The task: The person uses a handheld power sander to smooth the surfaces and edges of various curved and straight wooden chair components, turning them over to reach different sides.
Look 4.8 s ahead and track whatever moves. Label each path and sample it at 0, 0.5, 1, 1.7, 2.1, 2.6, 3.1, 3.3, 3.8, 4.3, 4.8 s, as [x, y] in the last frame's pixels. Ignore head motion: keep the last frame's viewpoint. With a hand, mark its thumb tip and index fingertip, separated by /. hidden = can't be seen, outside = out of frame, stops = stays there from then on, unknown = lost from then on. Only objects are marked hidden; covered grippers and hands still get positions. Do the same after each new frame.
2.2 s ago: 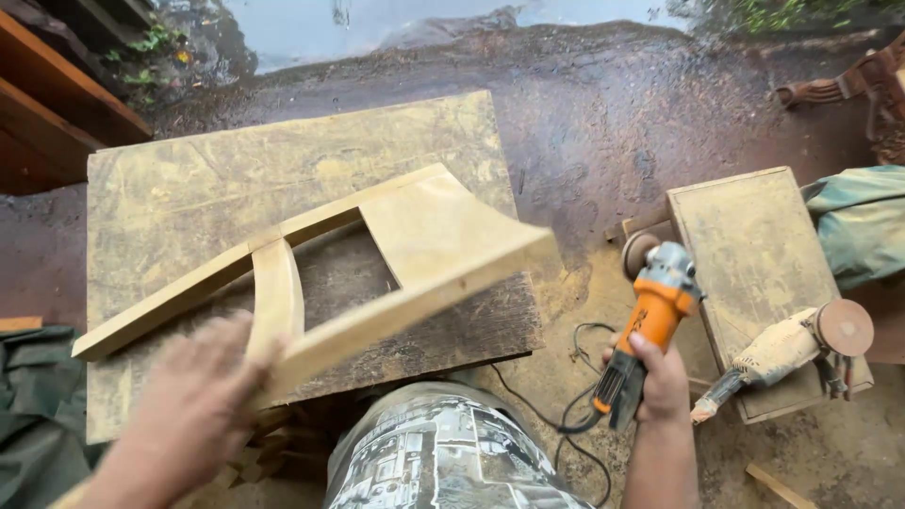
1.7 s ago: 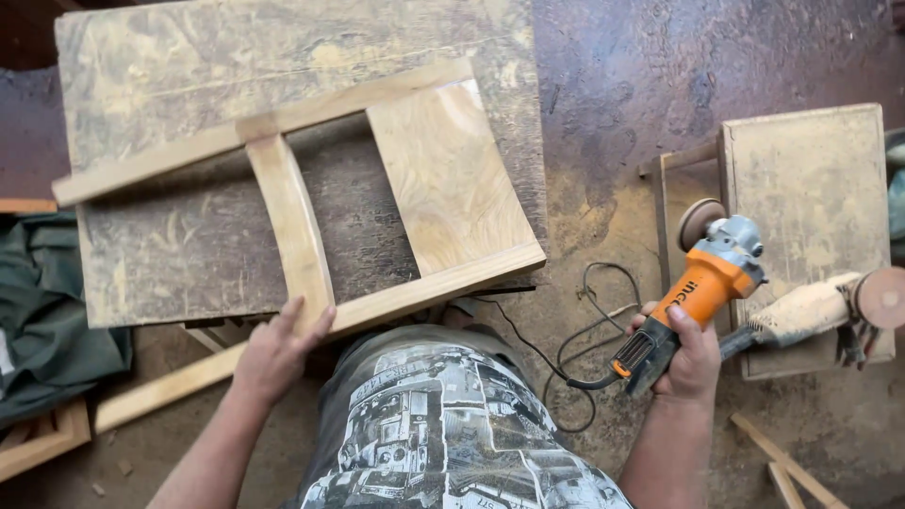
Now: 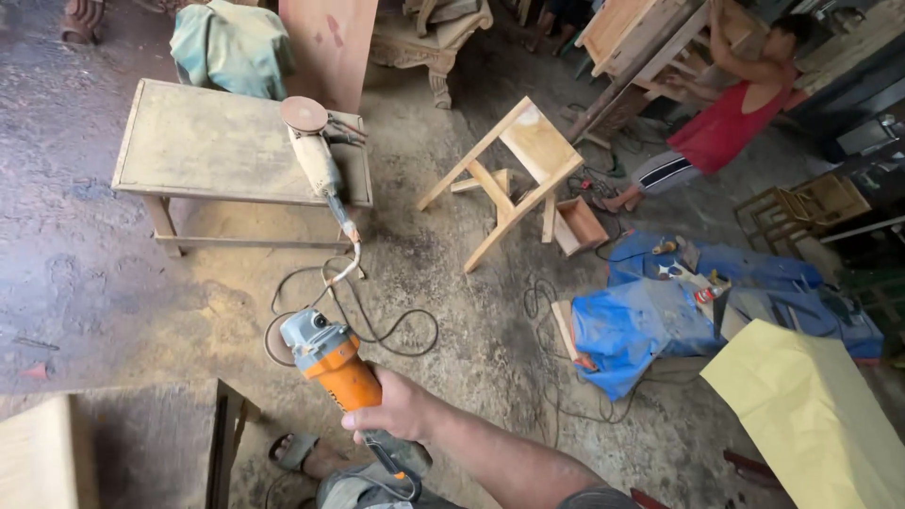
orange angle grinder sander: [346, 382] [315, 321] [319, 323] [247, 403] [220, 474] outside [103, 474] [102, 467] [120, 469] [121, 470] [166, 467]
wooden chair back frame: hidden hidden hidden outside [23, 487] outside stops
right hand: [345, 424]/[339, 392] [321, 359]/[313, 326] [328, 357]/[311, 331] [268, 441]/[261, 410] outside/[225, 474] outside [113, 507]/[108, 462] [107, 499]/[105, 446] [129, 497]/[128, 439] [133, 500]/[136, 439] [169, 497]/[169, 441]

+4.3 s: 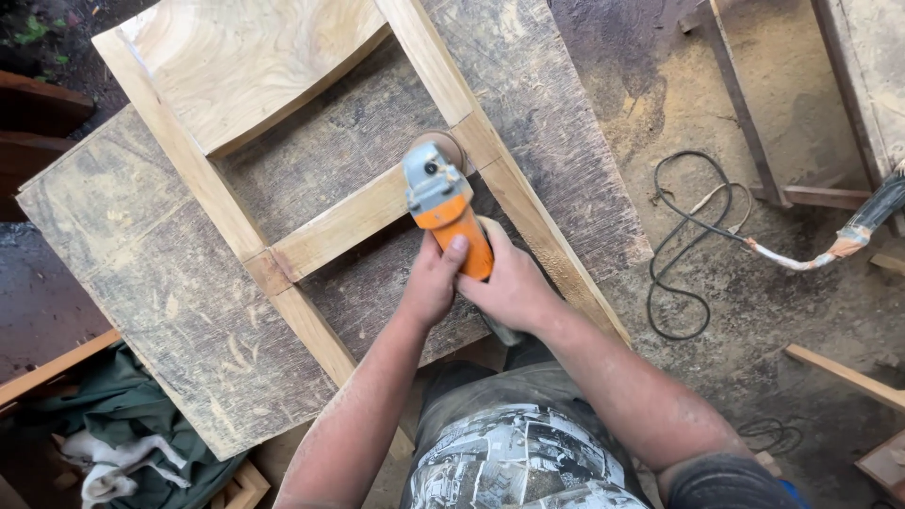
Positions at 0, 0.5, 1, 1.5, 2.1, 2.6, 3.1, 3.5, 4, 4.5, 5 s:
orange angle grinder sander: [455, 232] [479, 263] [450, 225] [471, 251] [436, 264] [388, 270] [353, 268] [362, 285] [372, 287] [363, 281] [379, 303]
left hand: [460, 238]/[460, 211] [485, 269]/[480, 240] [457, 231]/[457, 203] [480, 258]/[474, 229] [447, 267]/[446, 242] [396, 276]/[386, 256] [361, 275]/[355, 260] [369, 292]/[364, 273] [375, 298]/[369, 280] [367, 290]/[365, 274] [382, 314]/[375, 293]
right hand: [454, 277]/[477, 216] [474, 302]/[495, 245] [455, 274]/[473, 217] [467, 283]/[481, 234] [442, 296]/[441, 252] [389, 306]/[388, 268] [353, 307]/[356, 279] [361, 325]/[362, 294] [374, 325]/[376, 293] [367, 319]/[369, 289] [382, 341]/[383, 305]

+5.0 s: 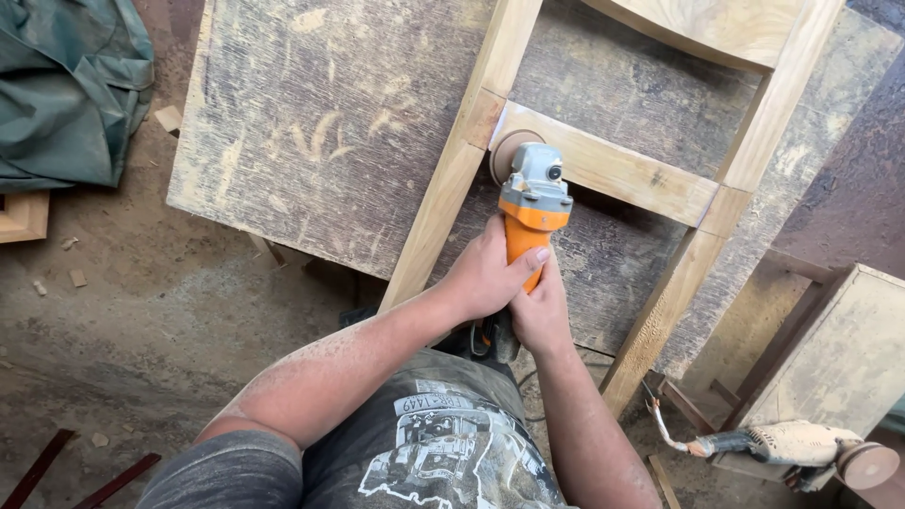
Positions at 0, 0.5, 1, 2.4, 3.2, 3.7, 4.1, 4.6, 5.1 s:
orange angle grinder sander: [527, 235] [526, 228] [536, 207] [577, 220] [630, 253] [566, 232] [670, 239] [658, 235] [665, 248]
left hand: [543, 250]/[516, 220] [542, 244]/[515, 214] [552, 221]/[523, 197] [594, 233]/[568, 205] [643, 265]/[621, 233] [579, 244]/[558, 210] [680, 254]/[666, 223] [668, 249]/[655, 218] [674, 262]/[659, 231]
right hand: [503, 266]/[514, 236] [502, 259]/[513, 230] [509, 239]/[520, 212] [558, 250]/[569, 227] [606, 276]/[624, 253] [557, 263]/[575, 224] [654, 258]/[670, 238] [643, 257]/[659, 235] [644, 270]/[659, 250]

